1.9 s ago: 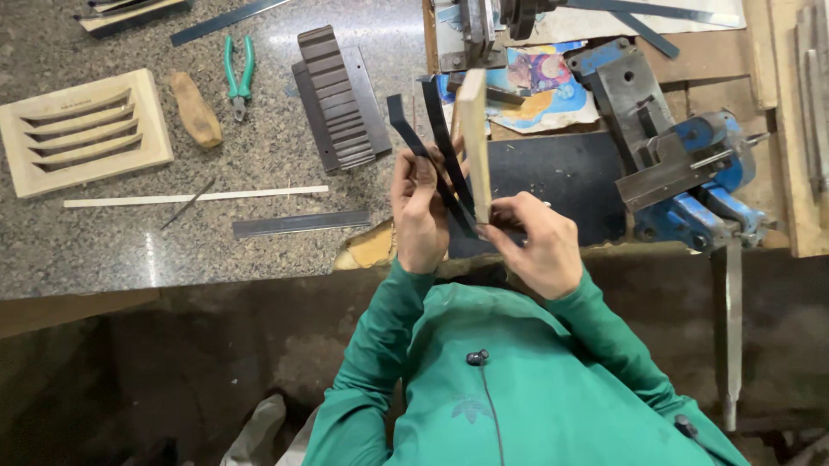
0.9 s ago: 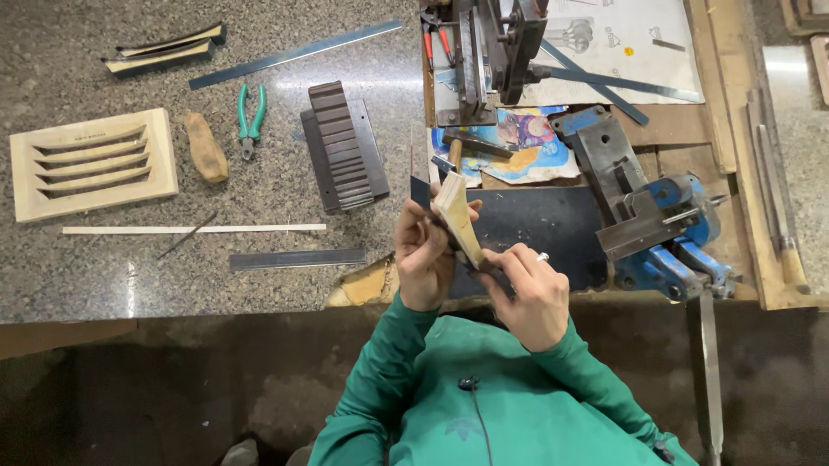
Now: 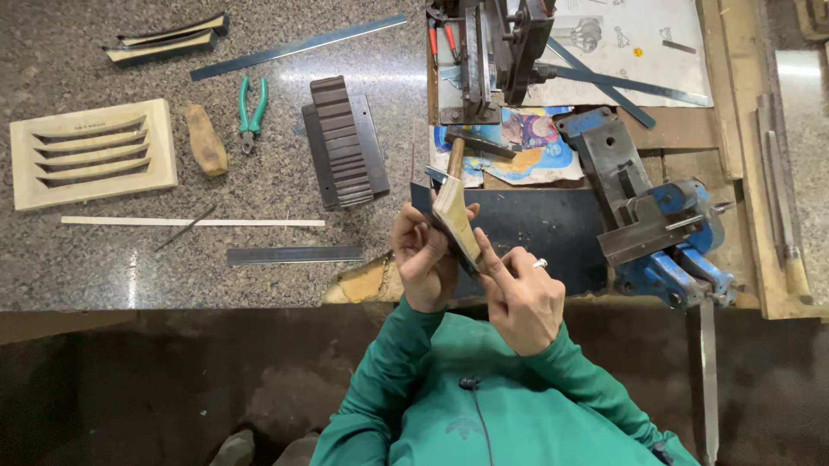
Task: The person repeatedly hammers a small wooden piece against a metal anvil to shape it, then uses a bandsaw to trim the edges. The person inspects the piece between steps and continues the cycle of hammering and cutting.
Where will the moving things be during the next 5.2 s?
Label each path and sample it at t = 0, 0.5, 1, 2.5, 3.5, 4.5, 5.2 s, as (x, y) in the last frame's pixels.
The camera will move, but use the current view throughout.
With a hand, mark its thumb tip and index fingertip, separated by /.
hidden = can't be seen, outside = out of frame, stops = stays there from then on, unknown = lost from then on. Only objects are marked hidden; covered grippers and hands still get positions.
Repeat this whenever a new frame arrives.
curved wooden piece: (459, 224) (457, 224) (450, 224) (511, 229) (528, 310) (541, 200) (586, 206)
bent dark steel strip: (438, 220) (440, 215) (435, 215) (493, 230) (529, 292) (512, 192) (621, 219)
left hand: (435, 229)/(434, 224) (441, 220)/(445, 188) (422, 196)/(438, 161) (483, 204)/(490, 166) (518, 270)/(526, 255) (513, 198)/(528, 174) (627, 225)/(643, 209)
right hand: (492, 279)/(476, 231) (476, 288)/(472, 234) (484, 303)/(477, 265) (508, 278)/(518, 236) (525, 323)/(514, 310) (544, 238)/(552, 223) (650, 246)/(666, 240)

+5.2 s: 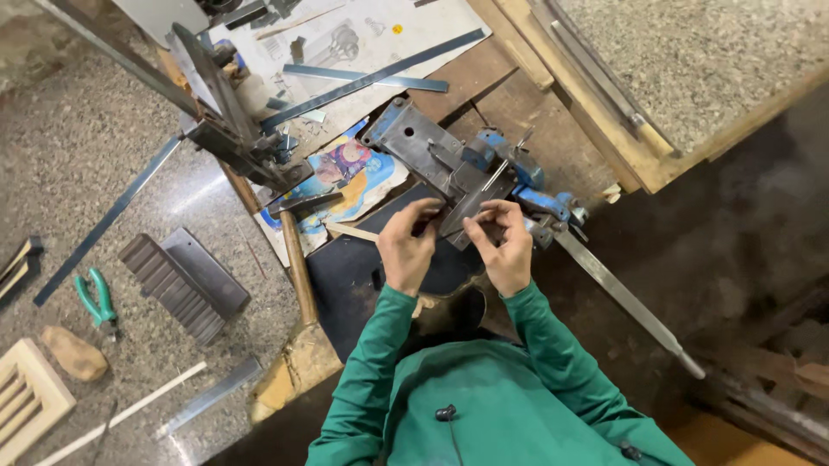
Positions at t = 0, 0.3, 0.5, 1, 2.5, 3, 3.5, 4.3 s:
curved wooden piece: (368, 237) (368, 237) (368, 237) (368, 237) (368, 237) (368, 237) (368, 237) (354, 261)
bent dark steel strip: (427, 217) (422, 192) (421, 192) (420, 173) (419, 162) (423, 159) (423, 154) (291, 350)
long steel lever handle: (626, 302) (626, 302) (626, 302) (604, 289) (619, 305) (627, 307) (618, 300) (631, 273)
left hand: (435, 220)/(433, 201) (425, 191)/(421, 176) (416, 190)/(413, 171) (420, 167)/(420, 150) (422, 167)/(427, 155) (419, 167)/(426, 155) (428, 150)/(438, 130) (261, 317)/(268, 290)
right hand: (469, 224)/(483, 207) (463, 227)/(470, 214) (477, 223)/(485, 195) (625, 335)/(648, 315) (667, 354)/(693, 348) (683, 361)/(704, 362) (647, 347)/(666, 337) (367, 283)/(362, 269)

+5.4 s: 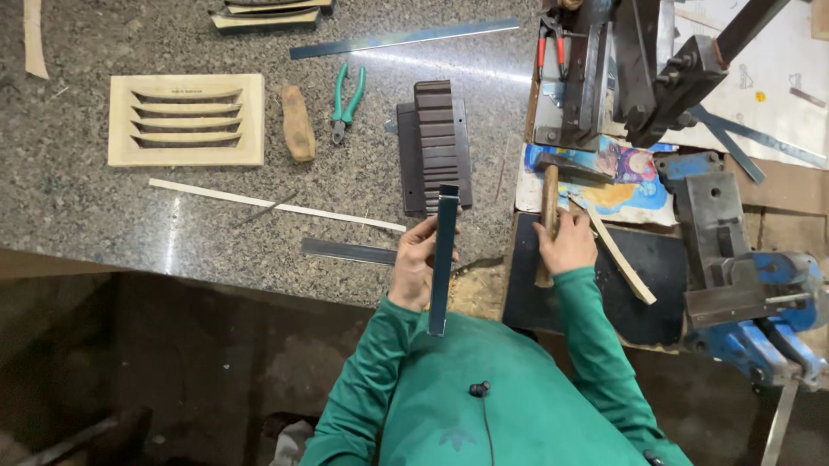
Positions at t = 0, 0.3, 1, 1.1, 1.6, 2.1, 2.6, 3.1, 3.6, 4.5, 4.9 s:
bent dark steel strip: (443, 261) (450, 273) (455, 263) (457, 265) (514, 237) (709, 315) (724, 286) (765, 218) (756, 209) (744, 217) (773, 212)
wooden-handled hammer: (549, 211) (544, 206) (559, 212) (564, 218) (630, 321) (781, 436) (637, 356) (614, 299) stops
long steel lever handle: (780, 425) (780, 425) (780, 425) (780, 425) (780, 425) (780, 425) (780, 425) (780, 425) (747, 452) (739, 457) (751, 446)
left hand: (442, 230)/(452, 214) (450, 244)/(462, 231) (476, 257)/(462, 230) (481, 265)/(467, 239) (522, 260)/(532, 241) (719, 345)/(758, 325) (755, 284)/(793, 265) (771, 230)/(786, 217) (753, 224)/(764, 216) (739, 222)/(748, 217) (764, 227)/(784, 216)
right hand: (535, 226)/(559, 209) (519, 233)/(549, 204) (549, 222)/(548, 206) (553, 225)/(552, 210) (607, 339)/(623, 304) (744, 458)/(770, 426) (640, 380)/(634, 340) (812, 410)/outside outside outside outside

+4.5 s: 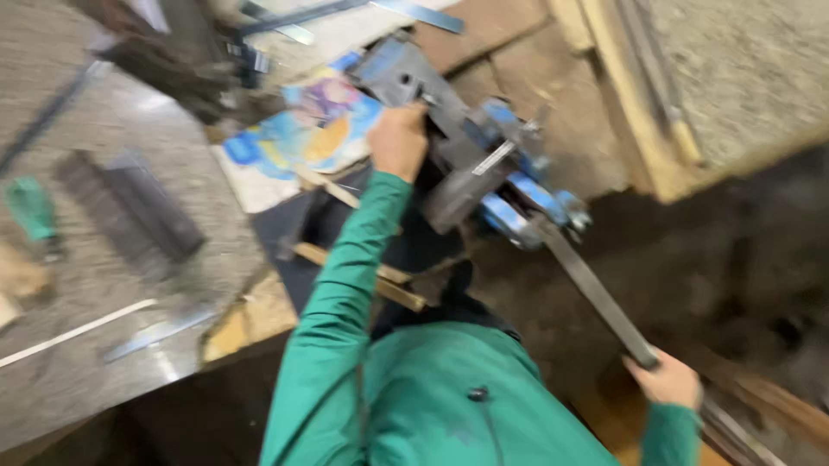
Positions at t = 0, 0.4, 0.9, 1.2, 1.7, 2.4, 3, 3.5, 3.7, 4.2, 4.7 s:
curved wooden piece: (343, 194) (343, 194) (343, 194) (343, 194) (369, 218) (215, 261) (118, 287) (108, 304) (107, 310) (118, 314) (127, 310)
bent dark steel strip: (417, 104) (404, 97) (379, 245) (277, 322) (167, 338) (119, 325) (45, 347) (38, 355) (28, 371) (32, 372) (73, 344)
long steel lever handle: (600, 298) (604, 283) (570, 286) stops
left hand: (415, 112)/(420, 100) (410, 116)/(416, 95) (385, 220)/(378, 195) (239, 297)/(243, 286) (115, 312)/(126, 296) (71, 302)/(70, 297) outside (16, 355)/outside (10, 371)/outside (11, 372)/outside (25, 361)/(20, 352)
right hand: (628, 358)/(643, 353) (630, 351)/(644, 339) (588, 280)/(601, 262) (398, 277)/(396, 260) (361, 231)/(370, 221) (230, 331)/(220, 297) (142, 378)/(114, 354) (155, 374)/(114, 359) (157, 371)/(120, 355) (170, 372)/(134, 358) (183, 363)/(138, 346)

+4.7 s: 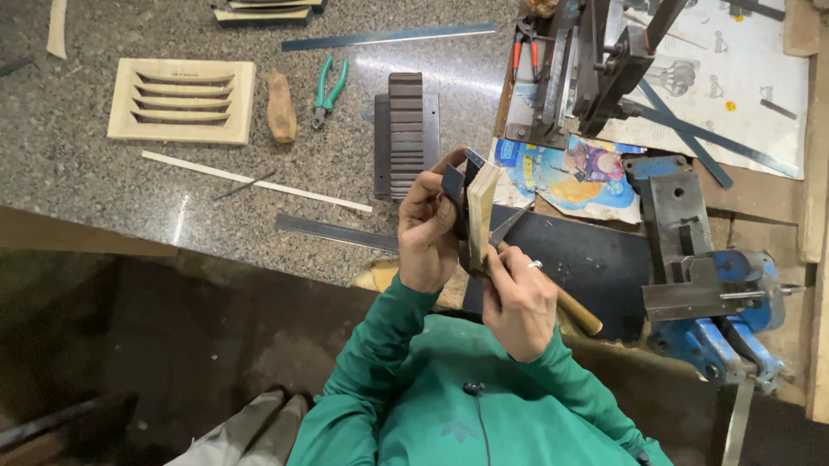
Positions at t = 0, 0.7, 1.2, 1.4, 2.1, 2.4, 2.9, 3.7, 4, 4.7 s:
curved wooden piece: (479, 214) (449, 217) (470, 219) (478, 227) (388, 217) (374, 176) (361, 143) (357, 143) (359, 144) (342, 144)
bent dark steel strip: (461, 211) (437, 206) (464, 225) (474, 231) (389, 218) (384, 178) (395, 168) (395, 169) (398, 169) (377, 180)
wooden-handled hammer: (544, 281) (544, 281) (544, 281) (544, 281) (523, 279) (515, 293) (444, 179) (431, 185) (435, 195) (527, 259)
left hand: (450, 200)/(449, 191) (425, 189)/(417, 160) (452, 188)/(450, 152) (458, 190)/(476, 160) (399, 189)/(404, 203) (394, 162)/(395, 177) (402, 166)/(401, 175) (404, 168)/(402, 177) (404, 168)/(402, 177) (404, 172)/(396, 166)
right hand: (489, 281)/(485, 245) (480, 298)/(474, 253) (472, 303)/(493, 242) (487, 286)/(498, 245) (526, 293)/(533, 265) (503, 290)/(499, 268) (441, 200)/(438, 160) (438, 206)/(431, 168) (443, 213)/(439, 179) (519, 271)/(535, 244)

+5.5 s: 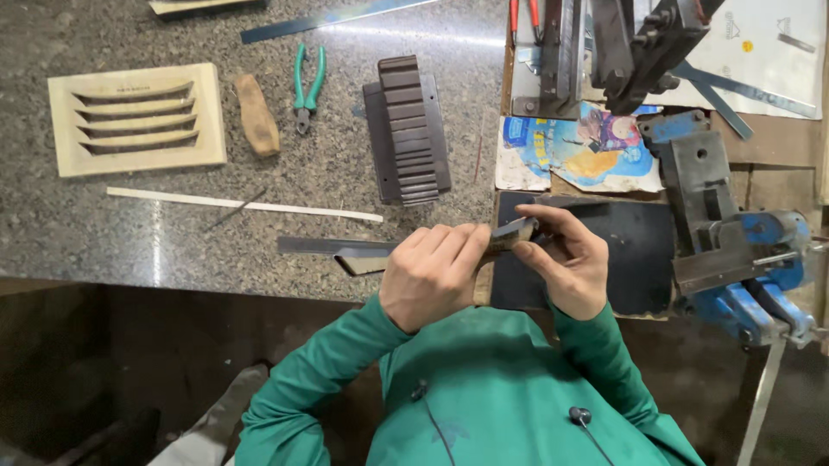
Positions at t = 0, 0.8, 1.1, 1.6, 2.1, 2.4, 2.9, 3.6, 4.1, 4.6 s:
curved wooden piece: (440, 251) (497, 258) (496, 260) (483, 276) (460, 274) (415, 251) (380, 149) (362, 151) (364, 145) (356, 145)
bent dark steel strip: (440, 250) (496, 248) (496, 252) (483, 276) (466, 279) (421, 257) (392, 145) (384, 147) (379, 144) (361, 154)
wooden-handled hammer: (549, 239) (549, 239) (549, 239) (549, 239) (549, 239) (533, 249) (542, 246) (446, 155) (451, 146) (530, 213)
left hand: (474, 258)/(483, 223) (418, 263)/(426, 255) (448, 271)/(429, 243) (499, 285)/(517, 249) (477, 285)/(492, 248) (441, 256)/(441, 232) (391, 146)/(390, 162) (391, 142)/(380, 156) (388, 140)/(380, 152) (393, 141)/(378, 142)
right hand: (517, 246)/(523, 210) (584, 226)/(573, 208) (580, 233)/(567, 222) (557, 276)/(557, 239) (527, 280)/(541, 235) (511, 246)/(532, 209) (527, 234)/(527, 218) (446, 172)/(430, 133) (445, 167)/(421, 118) (513, 215)/(521, 167)

